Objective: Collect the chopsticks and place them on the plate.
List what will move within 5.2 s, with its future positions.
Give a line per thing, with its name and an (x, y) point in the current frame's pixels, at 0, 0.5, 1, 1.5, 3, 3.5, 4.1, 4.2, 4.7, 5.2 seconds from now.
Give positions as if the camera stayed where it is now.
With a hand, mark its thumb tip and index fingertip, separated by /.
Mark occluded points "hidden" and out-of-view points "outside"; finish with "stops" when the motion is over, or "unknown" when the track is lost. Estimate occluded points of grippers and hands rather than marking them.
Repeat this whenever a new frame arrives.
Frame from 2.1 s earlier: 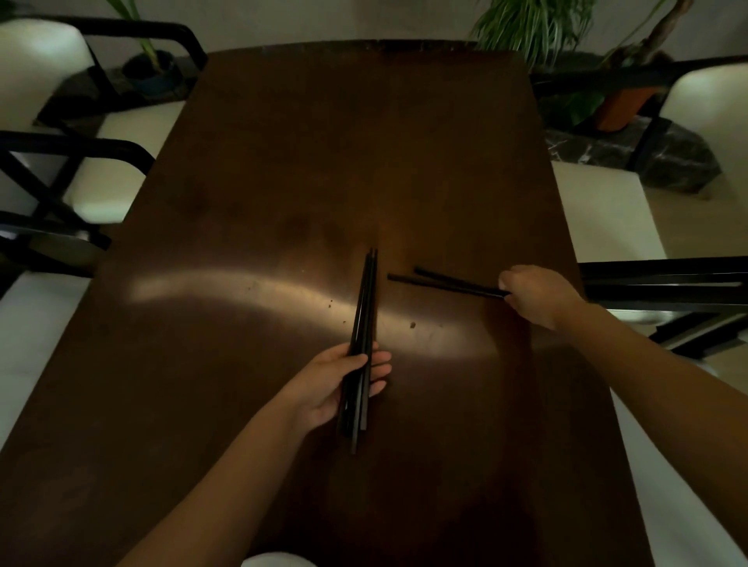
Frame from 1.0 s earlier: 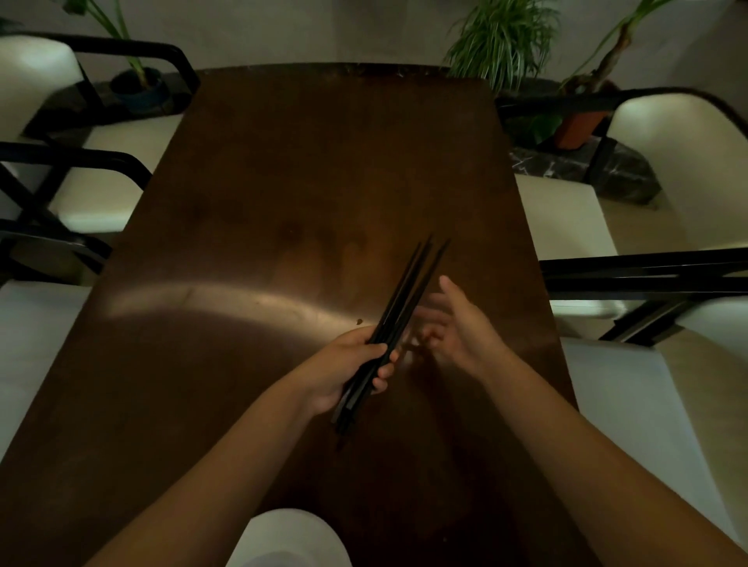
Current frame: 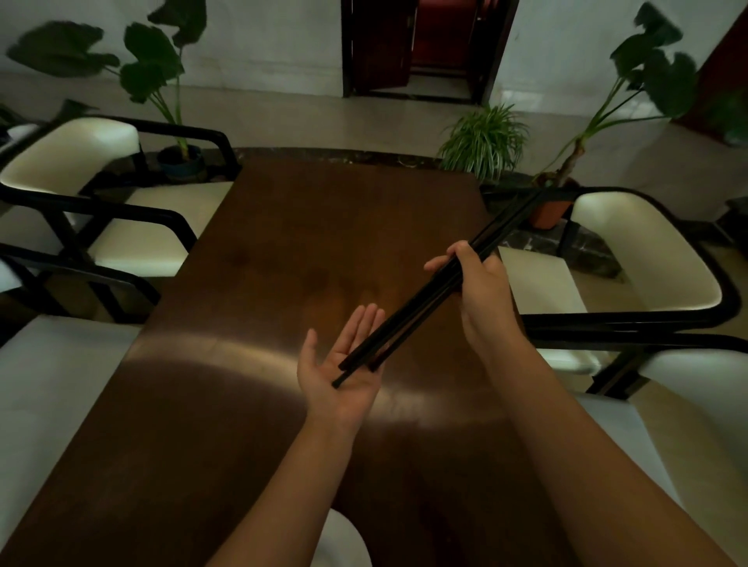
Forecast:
bundle of black chopsticks: (435, 290) (432, 277) (417, 287) (392, 362) outside outside outside outside outside outside
stack of white plates: (339, 546) (339, 546) (339, 546) (339, 546) (339, 546) (339, 546) (339, 546) (339, 546) outside outside
left hand: (321, 322)/(369, 311) (329, 334)/(375, 321) (326, 338)/(364, 320) (295, 458)/(324, 459) outside outside outside outside/(162, 556) (252, 549)/(269, 536) (278, 561)/(297, 541)
right hand: (458, 241)/(448, 249) (440, 229)/(423, 227) (432, 229)/(410, 228) (418, 306)/(406, 320) outside outside outside outside outside outside

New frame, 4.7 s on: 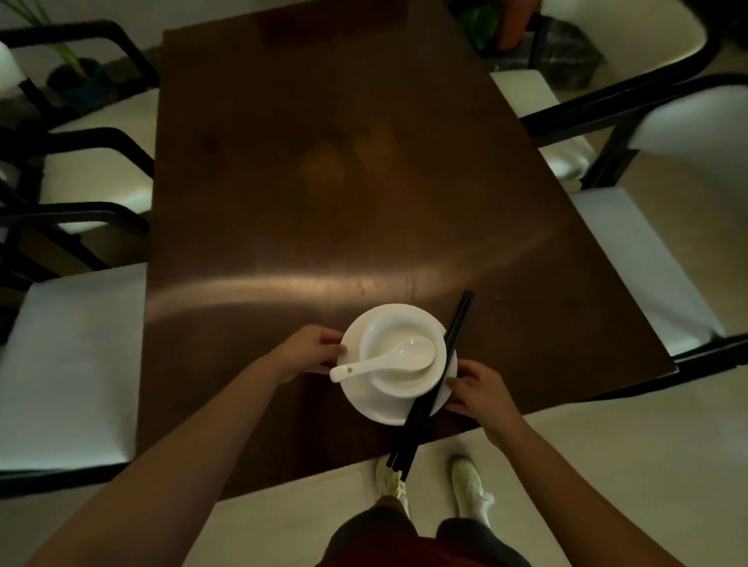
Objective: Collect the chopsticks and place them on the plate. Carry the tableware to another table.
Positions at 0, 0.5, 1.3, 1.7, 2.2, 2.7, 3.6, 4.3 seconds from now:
bundle of black chopsticks: (434, 383) (461, 383) outside outside outside outside hidden hidden
stack of white soup spoons: (388, 361) (419, 354) outside outside outside outside hidden hidden
stack of small white bowls: (403, 353) (432, 348) outside outside outside outside hidden hidden
stack of white plates: (396, 366) (419, 362) (729, 392) outside outside outside hidden hidden
left hand: (344, 349)/(352, 341) (369, 346)/(377, 334) (688, 354)/(684, 343) outside outside outside unknown
right hand: (447, 379)/(443, 366) (473, 374)/(469, 358) outside outside outside outside unknown

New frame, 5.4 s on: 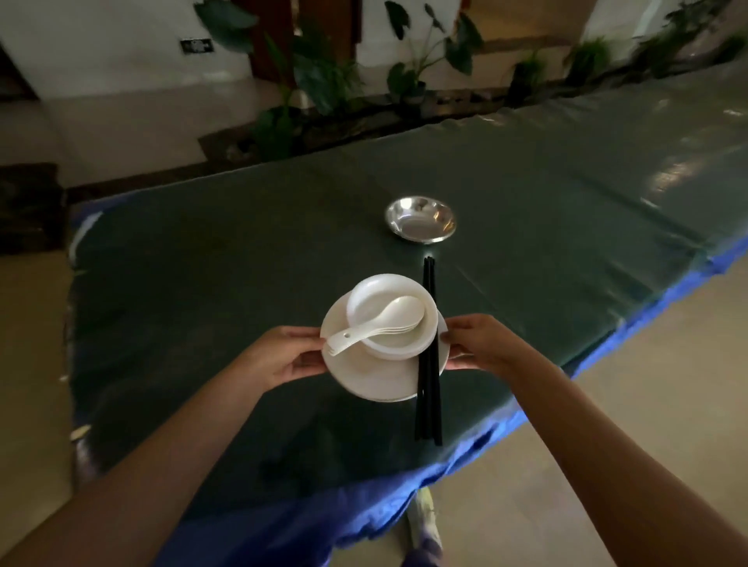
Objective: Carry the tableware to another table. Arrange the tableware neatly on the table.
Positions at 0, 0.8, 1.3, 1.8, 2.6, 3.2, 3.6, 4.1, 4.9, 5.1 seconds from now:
bundle of black chopsticks: (429, 351) (396, 305) (376, 326) (377, 324) (381, 324) (359, 262) (246, 283) (179, 302) (169, 308) (171, 312)
stack of white soup spoons: (379, 324) (371, 288) (348, 316) stops
stack of small white bowls: (393, 317) (370, 289) (350, 316) stops
stack of white plates: (385, 343) (368, 314) (347, 337) stops
left hand: (332, 342)/(336, 333) (335, 325)/(330, 321) (310, 353)/(310, 344) (303, 351)/(302, 348) (390, 362)/(401, 352) (367, 312)/(375, 301) (247, 339)/(253, 327) (183, 342)/(179, 345) (199, 361)/(179, 341) (200, 363)/(188, 343)
right hand: (443, 335)/(428, 327) (404, 295)/(390, 293) (384, 320)/(372, 313) (385, 311)/(379, 309) (363, 287)/(365, 288) (331, 218)/(338, 215) (229, 241)/(230, 239) (173, 271)/(175, 270) (165, 296)/(168, 273) (169, 301)/(169, 279)

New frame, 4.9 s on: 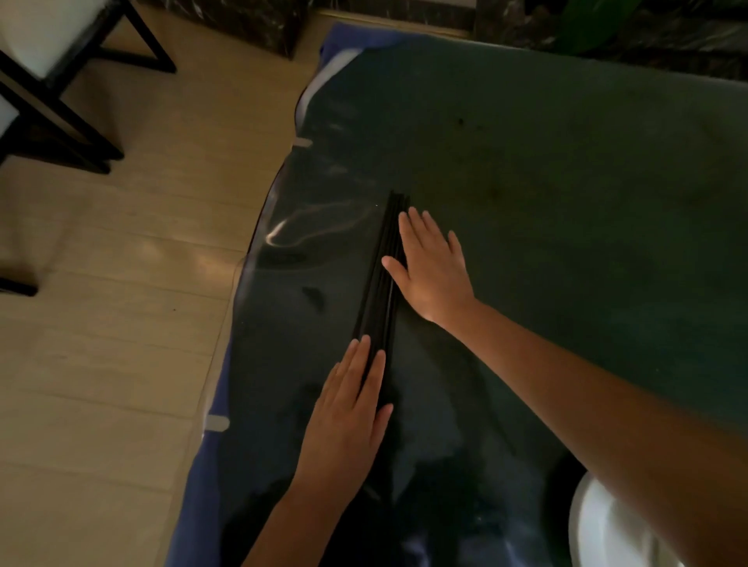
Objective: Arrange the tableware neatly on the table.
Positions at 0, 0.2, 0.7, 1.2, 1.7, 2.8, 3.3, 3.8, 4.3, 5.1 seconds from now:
stack of white soup spoons: outside outside outside outside outside (477, 305) (469, 288) stops
left hand: (387, 407)/(376, 354) (386, 408)/(386, 365) (412, 410)/(410, 371) outside outside (470, 354)/(483, 353) (466, 335)/(483, 346) (475, 355)/(459, 321) (494, 364)/(467, 327) outside
right hand: (386, 257)/(404, 216) (387, 267)/(399, 226) (439, 278)/(436, 275) (744, 503)/(709, 480) outside/(720, 507) (486, 269)/(480, 265) (477, 255)/(472, 244) (476, 258)/(470, 241) (516, 264)/(511, 251) outside

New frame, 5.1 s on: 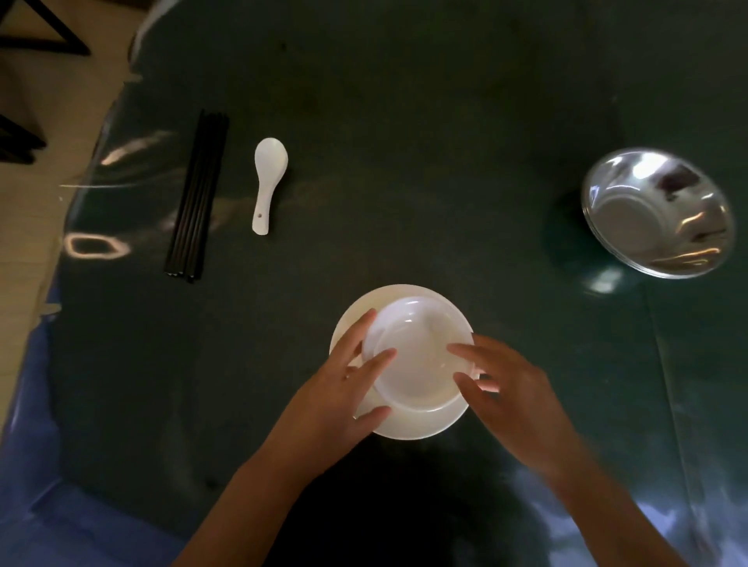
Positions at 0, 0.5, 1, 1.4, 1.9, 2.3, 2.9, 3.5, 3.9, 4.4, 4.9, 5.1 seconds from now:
stack of small white bowls: (418, 353) (408, 298) (359, 196) stops
stack of white plates: (403, 364) (403, 364) (403, 364) (403, 364) (403, 364) (410, 357) (484, 246) (483, 245) (481, 244) (479, 203) (481, 194) (481, 194)
left hand: (391, 409)/(401, 346) (376, 350)/(377, 293) (338, 237)/(330, 192) (335, 243)/(334, 192) (334, 336)/(333, 319) (344, 363)/(363, 339) (435, 251)/(449, 243) (452, 310)/(461, 281) (448, 309)/(462, 288) (451, 263)/(462, 241) (461, 255)/(471, 217) (393, 211)/(385, 185)
right hand: (455, 377)/(444, 346) (449, 317)/(441, 283) (395, 202)/(389, 179) (393, 207)/(386, 188) (465, 339)/(467, 313) (474, 360)/(466, 341) (538, 251)/(528, 233) (516, 311)/(516, 276) (513, 307)/(509, 286) (511, 262)/(509, 241) (507, 255)/(502, 232) (466, 216)/(468, 195)

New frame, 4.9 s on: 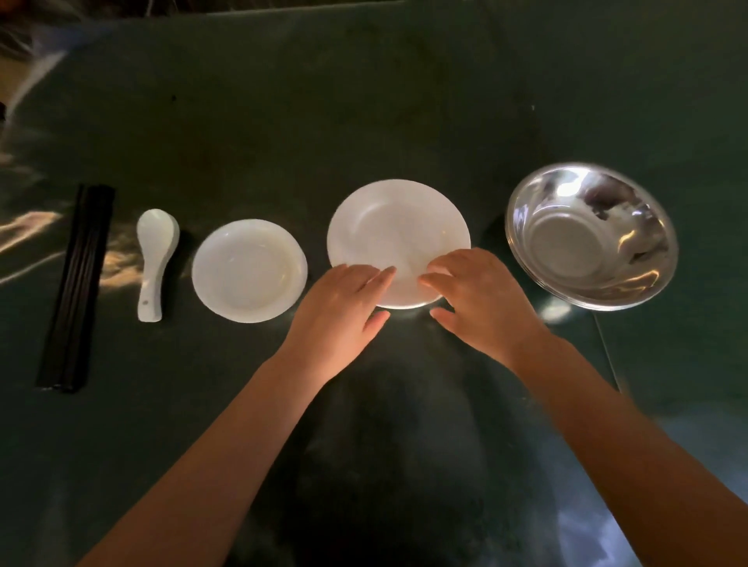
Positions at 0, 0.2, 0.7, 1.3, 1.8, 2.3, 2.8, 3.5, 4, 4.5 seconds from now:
stack of small white bowls: (249, 270) (249, 270) (264, 273) (263, 258) (275, 270) stops
left hand: (382, 315)/(387, 271) (278, 291)/(269, 259) (203, 272)/(213, 257) (191, 252)/(184, 238) (161, 336)/(153, 296) (163, 322)/(162, 296) (117, 331)/(98, 283) (84, 385)/(95, 345) (82, 381)/(99, 348) (78, 390)/(91, 343)
right hand: (436, 306)/(428, 280) (371, 280)/(373, 253) (303, 274)/(297, 273) (293, 252)/(285, 249) (165, 199)/(163, 168) (170, 223)/(155, 216) (139, 198)/(140, 181) (85, 202)/(90, 186) (91, 203)/(99, 182) (94, 200)/(101, 180)

